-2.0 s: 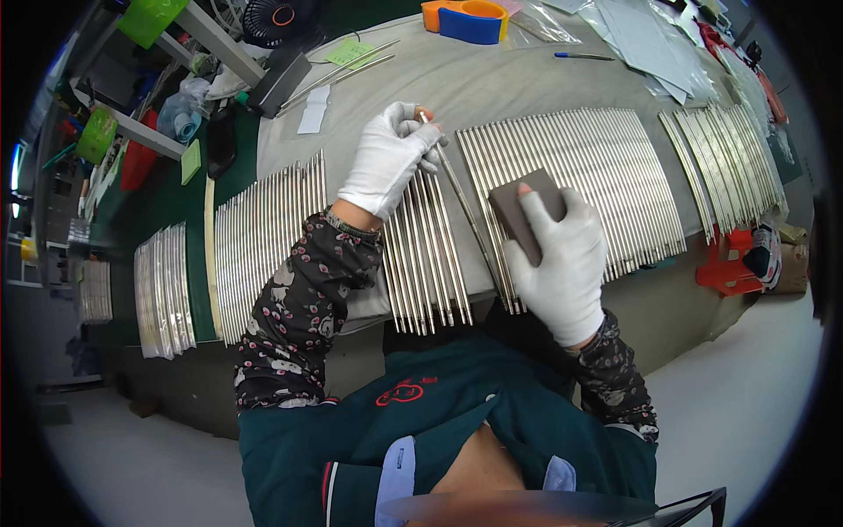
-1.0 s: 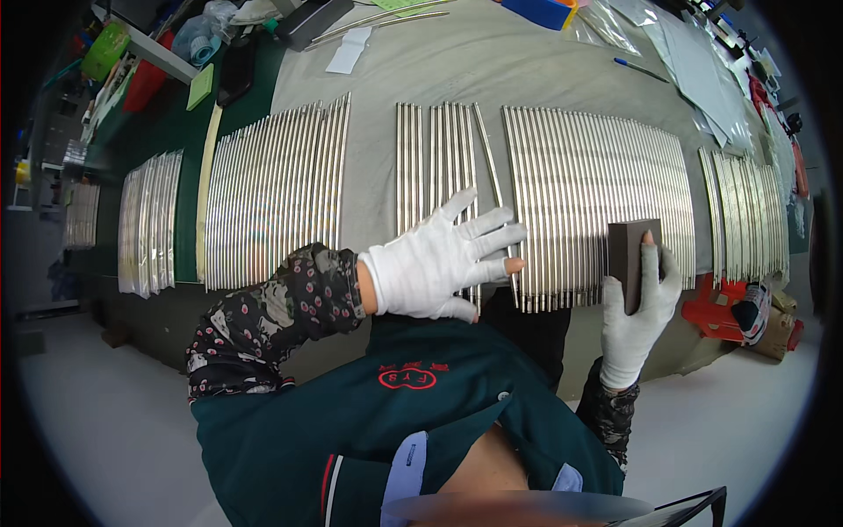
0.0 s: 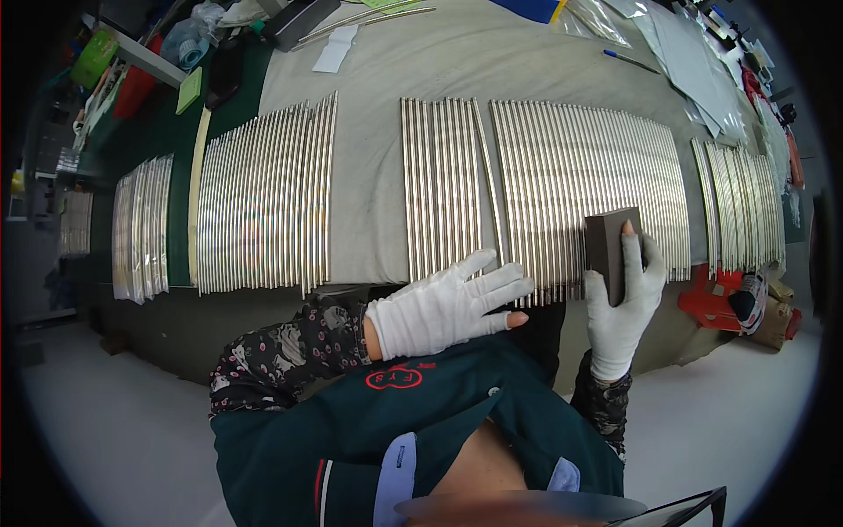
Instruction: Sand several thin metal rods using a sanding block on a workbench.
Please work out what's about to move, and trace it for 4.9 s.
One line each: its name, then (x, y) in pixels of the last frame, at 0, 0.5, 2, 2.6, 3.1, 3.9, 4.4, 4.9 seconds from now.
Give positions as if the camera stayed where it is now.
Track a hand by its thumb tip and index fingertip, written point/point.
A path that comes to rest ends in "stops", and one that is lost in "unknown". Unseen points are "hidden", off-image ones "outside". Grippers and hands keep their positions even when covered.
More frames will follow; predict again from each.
dark brown sanding block: (611, 250) (601, 250) (490, 262) (516, 206) (524, 197) (457, 229) (461, 224) (466, 228)
thin metal rod: hidden hidden (459, 177) (440, 180) (442, 177) (435, 170) (437, 170) (442, 169)
left hand: (477, 334)/(521, 315) (481, 330)/(522, 316) (456, 85)/(457, 78) (417, 72)/(417, 69) (426, 67)/(421, 68) (416, 72)/(413, 73) (422, 72)/(413, 72) (438, 67)/(423, 69)
right hand: (591, 275)/(629, 224) (580, 278)/(617, 226) (473, 299)/(490, 243) (494, 239)/(513, 181) (511, 221)/(532, 168) (450, 272)/(449, 213) (456, 264)/(457, 207) (463, 272)/(460, 212)

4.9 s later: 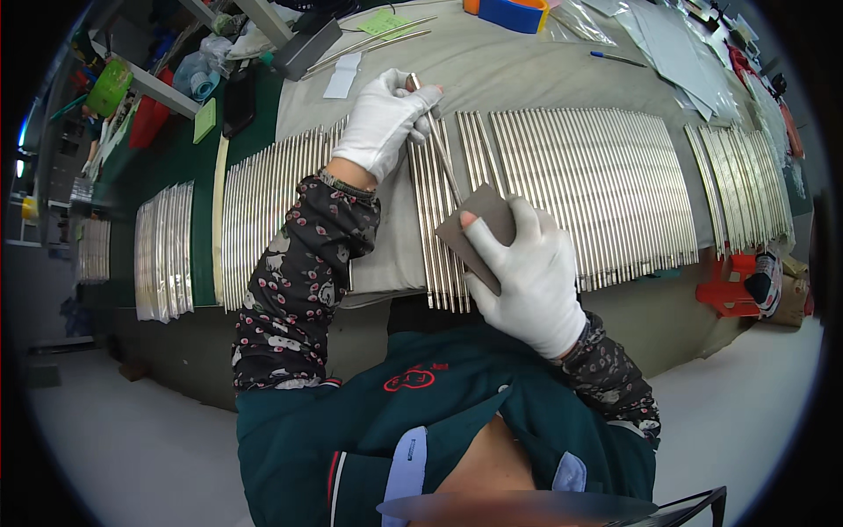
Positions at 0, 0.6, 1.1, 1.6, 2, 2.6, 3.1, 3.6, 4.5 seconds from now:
dark brown sanding block: (477, 233) (472, 237) (564, 200) (630, 228) (609, 240) (558, 267) (539, 260) (558, 243) (540, 208)
thin metal rod: (450, 180) (444, 183) (456, 185) (479, 209) hidden hidden hidden hidden hidden
small bunch of metal rods: (429, 211) (429, 211) (429, 211) (429, 211) (431, 222) (446, 225) stops
left hand: (438, 87)/(424, 89) (415, 88)/(420, 86) (433, 87)/(440, 84) (458, 131)/(445, 87) (449, 207)/(473, 158) (468, 198)/(495, 154) (471, 134)/(461, 106) (465, 95)/(457, 85) (469, 96)/(455, 92)
right hand: (478, 275)/(470, 218) (469, 281)/(464, 222) (554, 232)/(568, 175) (608, 253)/(639, 199) (588, 272)/(616, 213) (523, 319)/(560, 246) (514, 309)/(538, 239) (527, 276)/(563, 218) (526, 243)/(540, 189)

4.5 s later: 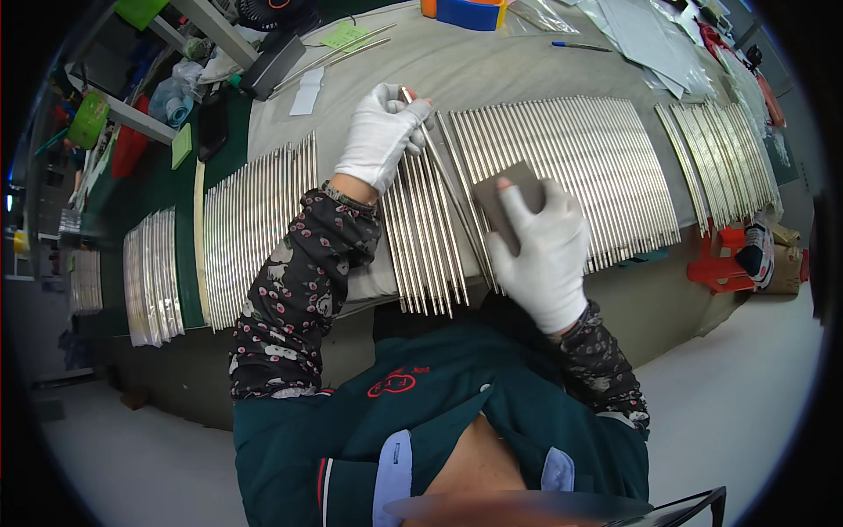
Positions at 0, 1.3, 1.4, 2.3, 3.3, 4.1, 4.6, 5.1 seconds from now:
dark brown sanding block: (508, 203) (563, 212) (568, 219) (491, 289) (538, 250) (507, 258) (492, 219) (582, 265)
thin metal rod: (452, 187) (460, 193) (464, 201) hidden hidden hidden hidden hidden
left hand: (429, 99)/(416, 96) (449, 105)/(425, 108) (447, 118)/(420, 111) (421, 180)/(428, 131) (455, 172)/(450, 119) (462, 152)/(446, 101) (464, 150)/(448, 100) (479, 174)/(500, 123)
right hand: (498, 238)/(506, 184) (553, 241)/(565, 189) (556, 251)/(572, 198) (490, 334)/(474, 289) (514, 287)/(540, 226) (494, 298)/(501, 237) (486, 255)/(492, 199) (567, 305)/(592, 246)

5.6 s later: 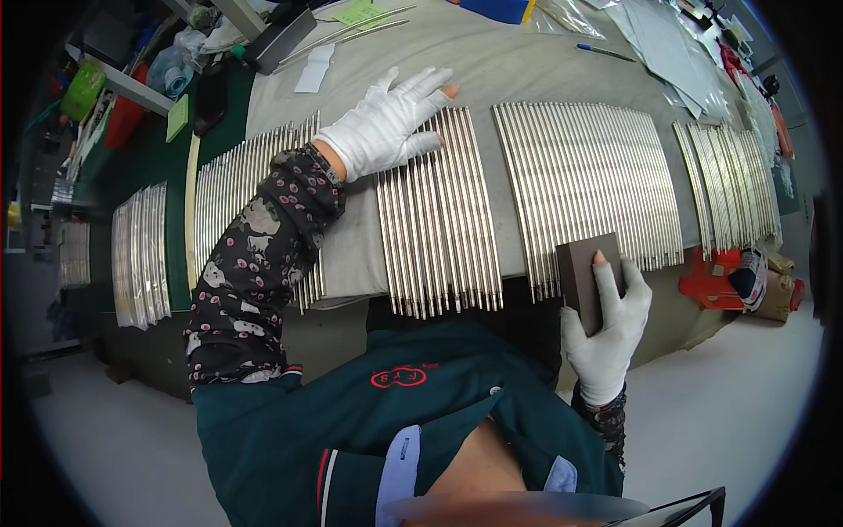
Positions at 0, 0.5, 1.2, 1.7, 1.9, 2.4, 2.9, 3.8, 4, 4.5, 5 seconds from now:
dark brown sanding block: (587, 279) (592, 280) (527, 232) (514, 194) (572, 260) (620, 270) (608, 274) (618, 274) (610, 276) (589, 282) (552, 279)
wide batch of metal rods: (587, 188) (587, 188) (587, 188) (587, 188) (587, 188) (601, 189) (614, 190) stops
left hand: (434, 140)/(455, 91) (451, 140)/(474, 90) (491, 147)/(471, 88) (489, 144)/(476, 87) (481, 144)/(470, 89) unknown
right hand: (570, 314)/(600, 258) (571, 315)/(603, 260) (509, 269)/(529, 209) (504, 229)/(521, 171) (557, 302)/(579, 240) (596, 305)/(635, 250) (586, 310)/(620, 254) (595, 308)/(630, 256) unknown

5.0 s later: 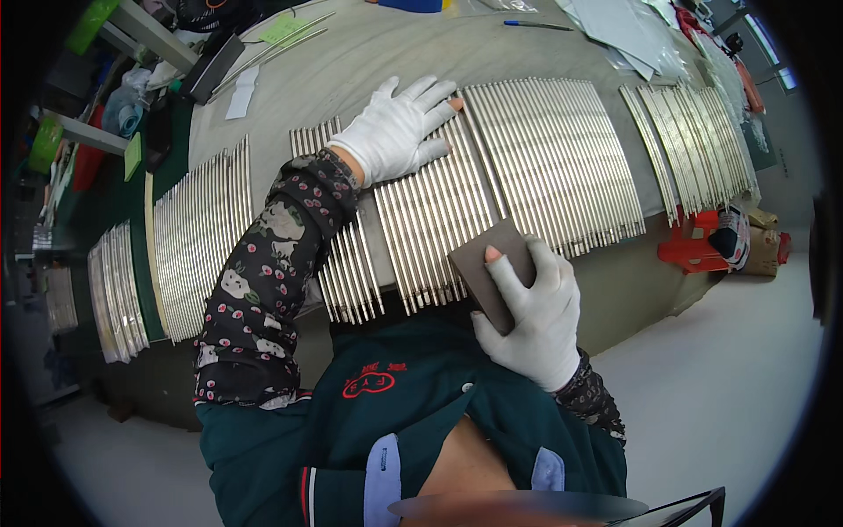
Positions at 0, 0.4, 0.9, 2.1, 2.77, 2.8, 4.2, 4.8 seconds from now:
dark brown sanding block: (493, 269) (629, 245) (636, 238) (655, 231) (656, 250) (656, 249) (624, 263) (576, 266)
wide batch of metal rods: (556, 165) (550, 173) (500, 181) (495, 195) (519, 196) (519, 196) hidden hidden
left hand: (442, 144)/(456, 97) (507, 190)/(530, 134) (432, 228)/(467, 163) (516, 131)/(544, 80) (531, 186)/(559, 134) (528, 177)/(557, 125) unknown
right hand: (485, 314)/(491, 253) (601, 275)/(639, 224) (616, 266)/(647, 218) (635, 257)/(666, 216) (638, 270)/(670, 235) (637, 269)/(669, 234) (602, 289)/(627, 251) (601, 280)/(626, 243)

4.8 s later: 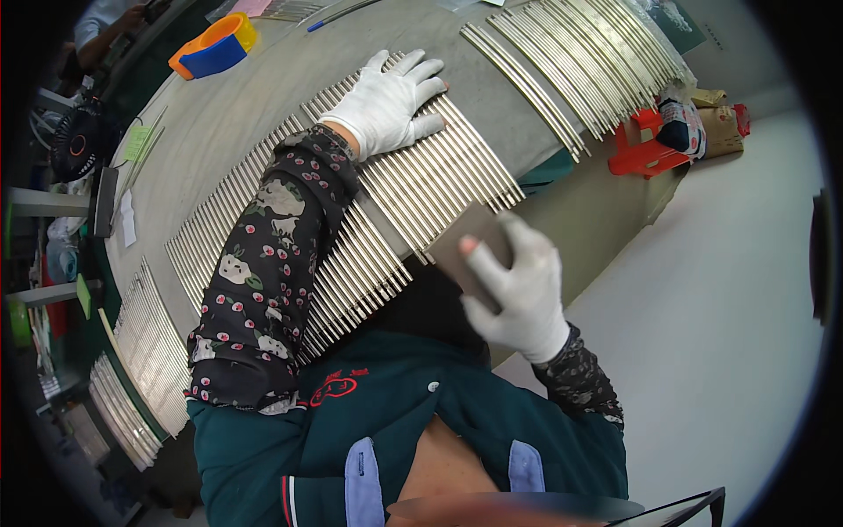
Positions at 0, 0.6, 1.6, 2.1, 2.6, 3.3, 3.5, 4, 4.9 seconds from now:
dark brown sanding block: (472, 253) (524, 218) (554, 225) (530, 215) (481, 168) (510, 177) (563, 203) (510, 163) (566, 190)
right hand: (511, 254)/(522, 205) (515, 254)/(525, 199) (553, 263)/(554, 211) (531, 253)/(529, 201) (485, 212)/(483, 158) (516, 215)/(512, 162) (563, 243)/(564, 192) (519, 203)/(517, 151) (566, 228)/(569, 177)

